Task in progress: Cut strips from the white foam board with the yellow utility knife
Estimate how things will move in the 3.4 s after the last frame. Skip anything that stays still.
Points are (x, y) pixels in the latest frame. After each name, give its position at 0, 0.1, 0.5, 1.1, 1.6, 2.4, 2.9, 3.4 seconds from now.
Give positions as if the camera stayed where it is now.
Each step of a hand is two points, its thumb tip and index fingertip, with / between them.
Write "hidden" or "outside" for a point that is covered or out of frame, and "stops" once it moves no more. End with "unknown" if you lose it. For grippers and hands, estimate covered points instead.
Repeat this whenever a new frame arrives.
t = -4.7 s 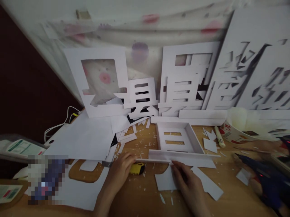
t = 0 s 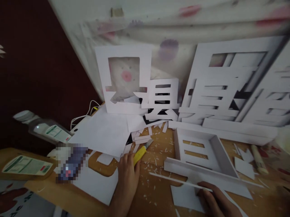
white foam board strip: hidden hidden (174, 170) (170, 169) (169, 168) stops
left hand: (136, 159)/(136, 154) (137, 159)/(136, 154) (139, 162)/(140, 151) (147, 159)/(148, 162) (146, 159)/(146, 161) stops

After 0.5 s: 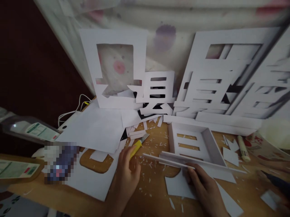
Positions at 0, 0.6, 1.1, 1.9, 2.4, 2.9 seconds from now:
white foam board strip: (169, 163) (165, 163) (164, 162) stops
left hand: (135, 158)/(135, 147) (142, 155)/(143, 157) (141, 154)/(141, 156) stops
right hand: (188, 167)/(184, 168) (187, 165)/(186, 175) (186, 165)/(185, 174) (186, 164)/(186, 173) stops

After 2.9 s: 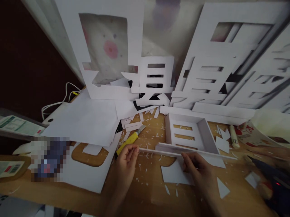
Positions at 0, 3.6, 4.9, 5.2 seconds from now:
left hand: (139, 148)/(137, 148) (57, 149)/(49, 152) (139, 150)/(146, 149) (139, 150)/(146, 149)

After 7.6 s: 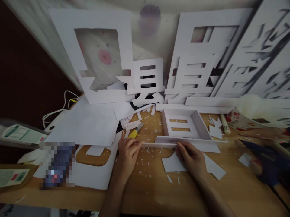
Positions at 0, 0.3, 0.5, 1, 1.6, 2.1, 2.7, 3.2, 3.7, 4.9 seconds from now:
yellow utility knife: (133, 134) (133, 134) (133, 134) (133, 134) (133, 134) (133, 134) (133, 134) (130, 141) (127, 133) (152, 168)
left hand: (139, 144)/(145, 142) (138, 144)/(145, 142) (139, 144)/(145, 142) (138, 145)/(146, 142) (137, 145)/(145, 142) (137, 145)/(145, 142) (139, 145)/(146, 141) (129, 136)/(129, 136) (129, 135)/(126, 134) (152, 174)/(151, 171)

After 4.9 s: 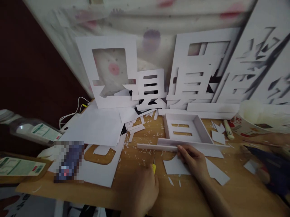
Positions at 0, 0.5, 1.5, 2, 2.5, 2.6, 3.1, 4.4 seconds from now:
yellow utility knife: (154, 169) (155, 168) (156, 167) (156, 167) (156, 167) (156, 167) (156, 167) (149, 177)
left hand: (153, 174)/(153, 173) (154, 172)/(154, 172) (155, 172)/(155, 172) (155, 173)/(156, 173) (157, 172)/(157, 173) (157, 172)/(157, 172) (157, 171)/(157, 170) (151, 180)/(151, 182)
right hand: (178, 146)/(179, 154) (178, 146)/(179, 153) (178, 146)/(178, 152) (179, 147)/(178, 149) (179, 147)/(177, 149) (178, 147)/(177, 149) (178, 147)/(177, 150) (178, 147)/(175, 148)

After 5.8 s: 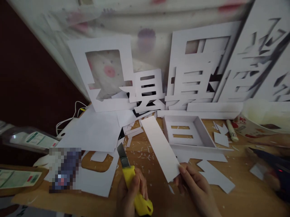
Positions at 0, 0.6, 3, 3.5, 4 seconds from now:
yellow utility knife: (132, 183) (138, 169) (135, 175) (135, 175) (128, 169)
left hand: (137, 174)/(141, 185) (141, 166)/(138, 169) (81, 152)/(58, 156) (100, 155)/(98, 152) (129, 167)/(125, 168)

